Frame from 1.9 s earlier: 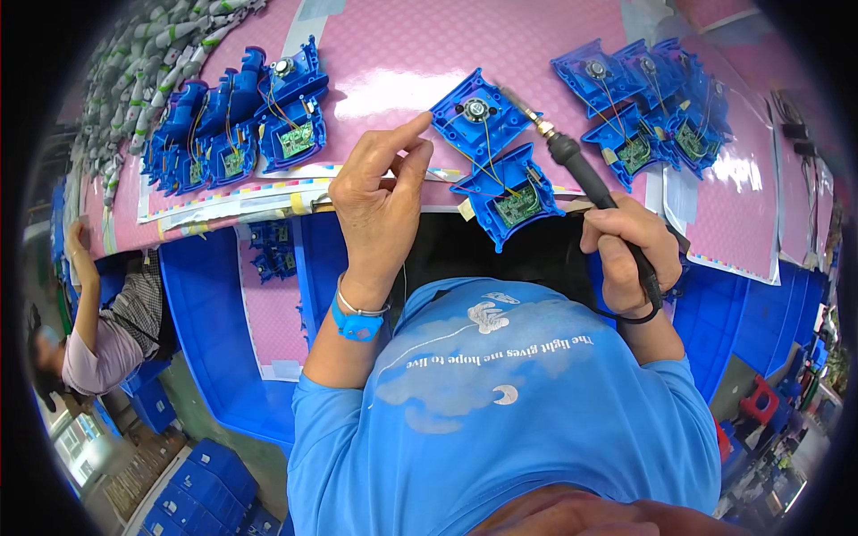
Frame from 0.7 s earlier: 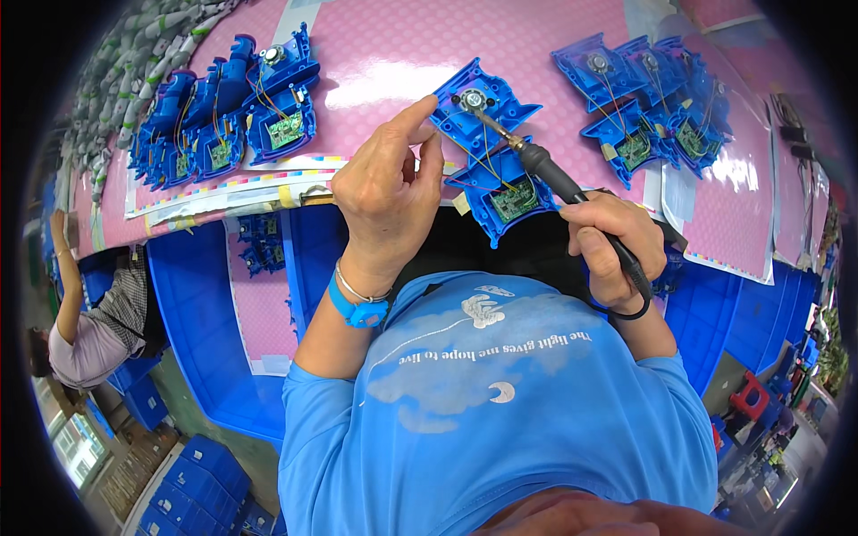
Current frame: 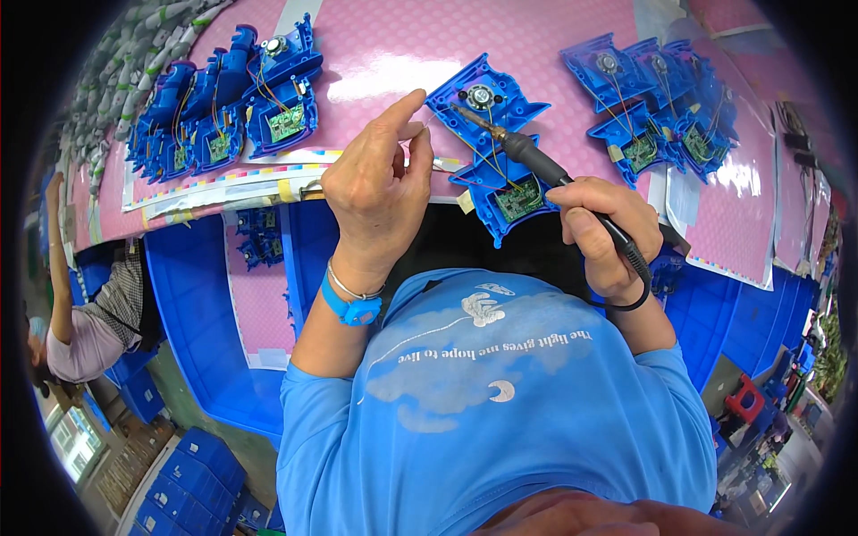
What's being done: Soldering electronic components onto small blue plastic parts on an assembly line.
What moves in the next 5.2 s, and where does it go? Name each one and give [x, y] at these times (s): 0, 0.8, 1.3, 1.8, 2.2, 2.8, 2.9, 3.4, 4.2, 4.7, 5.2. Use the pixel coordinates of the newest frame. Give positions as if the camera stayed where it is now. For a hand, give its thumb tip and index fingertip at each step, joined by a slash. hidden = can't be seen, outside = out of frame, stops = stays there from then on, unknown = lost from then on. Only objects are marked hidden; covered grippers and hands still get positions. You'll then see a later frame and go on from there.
black soldering iron: [539, 163] [541, 162] [550, 163] [537, 159] [544, 160] [551, 164] [551, 164] [563, 166] [560, 162] [569, 164] [573, 161]
thin solder wire: [432, 117] [410, 190] [442, 173] [440, 165] [438, 163] [435, 161] [435, 161] [455, 162] [468, 159] stops
left hand: [422, 130]/[423, 91] [407, 166]/[417, 154] [441, 148]/[448, 135] [440, 147]/[444, 131] [437, 147]/[442, 132] [438, 141]/[443, 128] [438, 141]/[443, 128] [449, 155]/[461, 140] [455, 140]/[468, 125] stops
right hand: [573, 216]/[557, 189] [572, 219]/[561, 196] [580, 222]/[569, 197] [573, 213]/[558, 189] [579, 219]/[564, 192] [581, 225]/[571, 200] [580, 225]/[569, 200] [597, 230]/[584, 205] [591, 219]/[581, 195] [600, 227]/[586, 201] [607, 226]/[591, 201]

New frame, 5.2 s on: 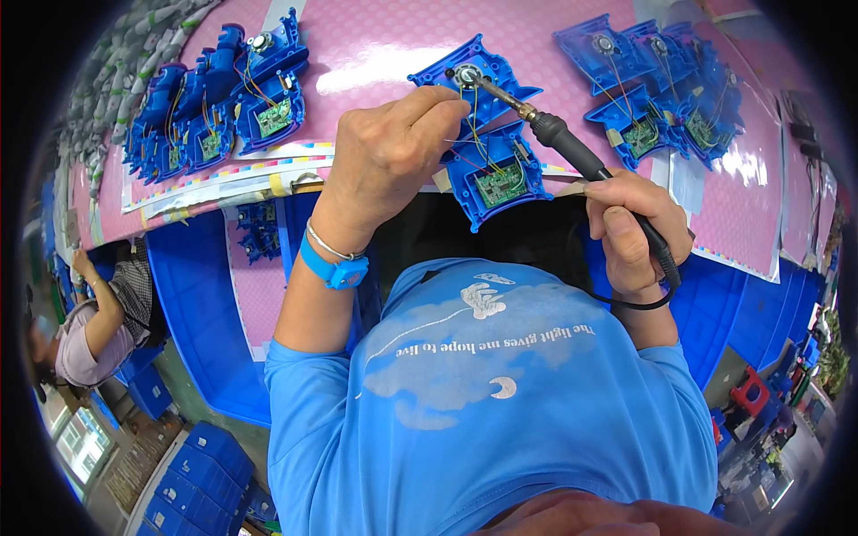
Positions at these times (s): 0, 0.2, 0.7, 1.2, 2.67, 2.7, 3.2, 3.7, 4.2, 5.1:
black soldering iron: [568, 146] [568, 147] [591, 140] [647, 155] [633, 111] [619, 105] [596, 107] [599, 124] [565, 166] [565, 161]
thin solder wire: [457, 141] [457, 141] [404, 195] hidden hidden hidden [467, 129] [451, 125] [435, 120] [426, 121]
blue plastic casing with speaker and circuit board: [483, 133] [483, 133] [483, 133] [484, 112] [275, 72] stops
blue plastic casing with speaker and circuit board: [621, 92] [621, 92] [621, 92] [621, 92] [529, 118] [524, 120] [506, 129] [491, 139] stops
left hand: [448, 123]/[458, 111] [446, 125]/[460, 110] [416, 178]/[428, 157] [430, 115]/[458, 104] [489, 161]/[517, 134] [483, 165]/[514, 132] [470, 124]/[473, 106] [402, 157]/[407, 119] [431, 129]/[425, 88] [420, 126]/[405, 85]
right hand: [605, 214]/[588, 188] [607, 212]/[590, 187] [628, 209]/[612, 181] [676, 230]/[664, 192] [617, 182]/[625, 149] [602, 176]/[609, 144] [572, 160]/[578, 138] [599, 197]/[595, 167] [604, 237]/[590, 202] [601, 234]/[588, 204]

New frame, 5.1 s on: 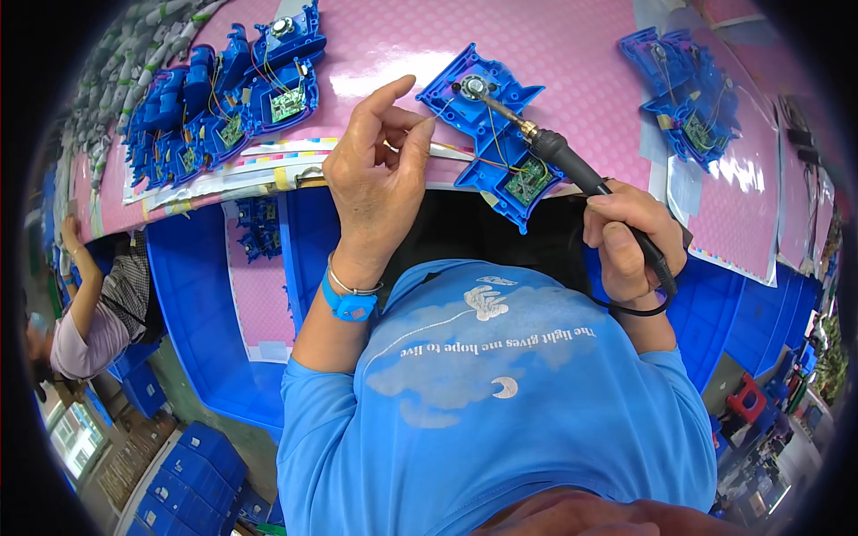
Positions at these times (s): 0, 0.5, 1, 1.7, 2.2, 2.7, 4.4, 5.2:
black soldering iron: [567, 159] [539, 150] [536, 150] [546, 145] [543, 146] [546, 145] hidden hidden
thin solder wire: [432, 119] [430, 118] [422, 123] [428, 196] [436, 181] [433, 176] [462, 180] [458, 174]
left hand: [426, 125]/[413, 84] [422, 126]/[409, 88] [413, 127]/[398, 83] [429, 153]/[439, 136] [436, 137]/[442, 121] [435, 135]/[440, 122] [456, 138]/[470, 119] [455, 136]/[468, 119]
right hand: [602, 231]/[589, 202] [583, 204]/[565, 173] [582, 201]/[565, 172] [587, 200]/[574, 178] stops

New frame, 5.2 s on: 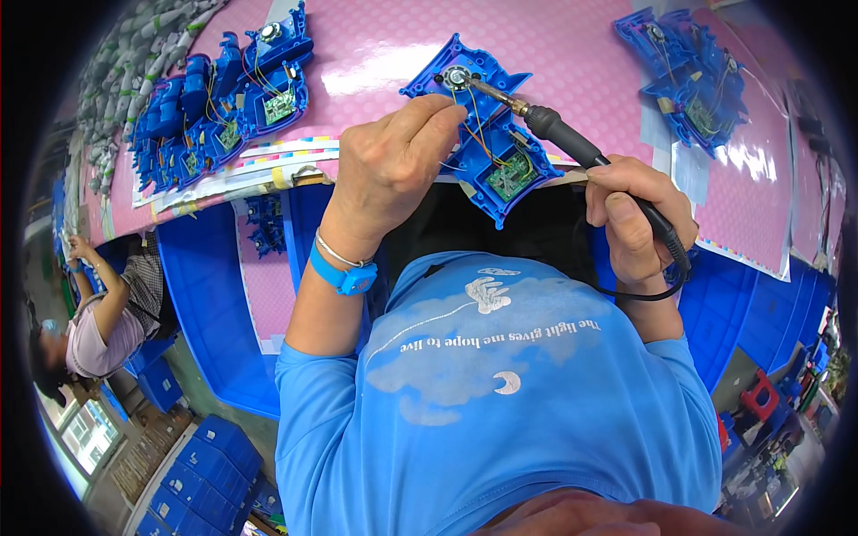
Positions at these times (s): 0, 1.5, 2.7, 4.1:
black soldering iron: hidden [727, 133] [713, 97] [568, 140]
thin solder wire: [450, 166] hidden hidden [434, 92]
blue plastic casing with speaker and circuit board: [680, 78] [680, 78] [517, 123] [490, 115]
blue plastic casing with speaker and circuit board: hidden hidden [679, 95] [629, 72]
left hand: [446, 128]/[458, 110] [340, 90]/[372, 63] [468, 154]/[480, 149] [429, 97]/[405, 57]

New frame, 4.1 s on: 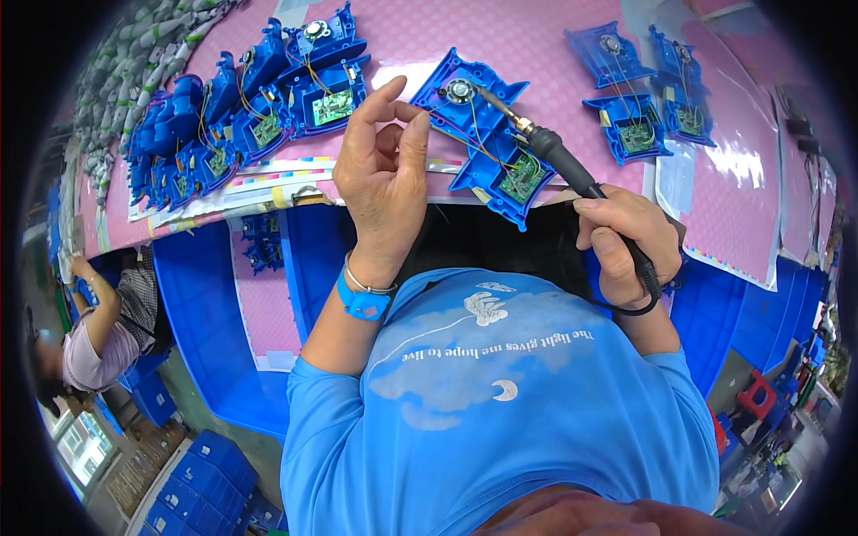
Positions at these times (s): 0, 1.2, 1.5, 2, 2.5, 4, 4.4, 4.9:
black soldering iron: [562, 161] [548, 163] [536, 158] [524, 152] [524, 154] [529, 153] [529, 154] [544, 154]
thin solder wire: [432, 114] [432, 114] [417, 116] [422, 115] [403, 126] [428, 187] [427, 187] [434, 205]
left hand: [426, 118]/[403, 79] [425, 123]/[400, 90] [410, 124]/[387, 95] [417, 123]/[394, 94] [405, 126]/[377, 94] [431, 141]/[435, 128] [430, 143]/[433, 130] [426, 162]/[443, 139]
right hand: [594, 235]/[579, 202] [589, 231]/[572, 199] [576, 221]/[563, 193] [567, 207]/[551, 178] [568, 210]/[549, 181] [576, 209]/[558, 177] [576, 213]/[558, 182] [583, 220]/[570, 192]

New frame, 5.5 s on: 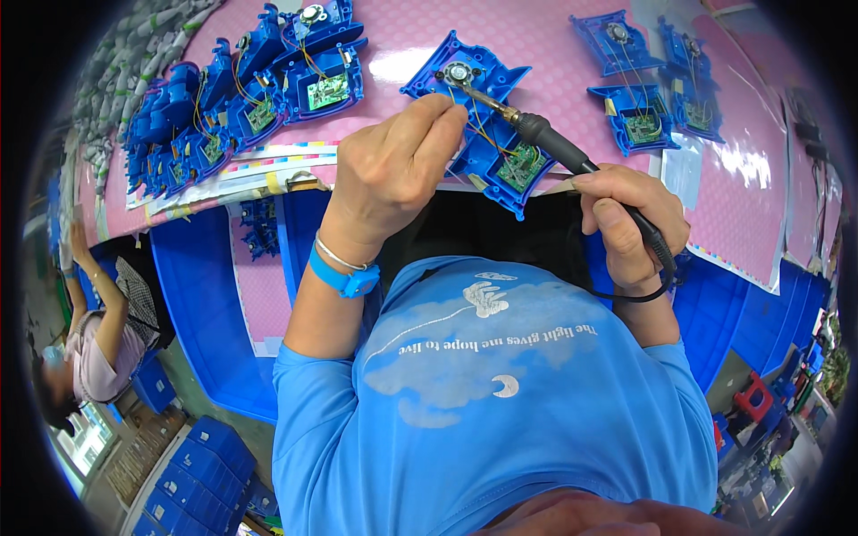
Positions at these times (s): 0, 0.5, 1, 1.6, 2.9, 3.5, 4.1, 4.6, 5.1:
black soldering iron: [554, 142] [549, 139] [559, 140] [574, 138] [714, 141] [612, 109] [617, 126] [578, 155] [571, 150]
thin solder wire: [453, 162] [455, 168] [454, 165] [432, 173] hidden hidden hidden [458, 92] [458, 92]
blue plastic casing with speaker and circuit board: [485, 122] [374, 40] stops
blue plastic casing with speaker and circuit board: [629, 82] [629, 82] [629, 82] [629, 82] [630, 84] [527, 118] [518, 119] stops
left hand: [450, 131]/[458, 110] [450, 128]/[458, 106] [448, 128]/[458, 106] [444, 155]/[451, 129] [578, 104]/[615, 87] [484, 158]/[500, 111] [417, 108]/[435, 77] [449, 103]/[429, 58] [449, 101]/[430, 60]
right hand: [595, 206]/[580, 178] [590, 200]/[577, 174] [605, 213]/[585, 177] [619, 208]/[602, 172] [718, 203]/[715, 170] [594, 162]/[598, 138] [610, 187]/[611, 169] [610, 225]/[595, 191] [604, 215]/[589, 183]

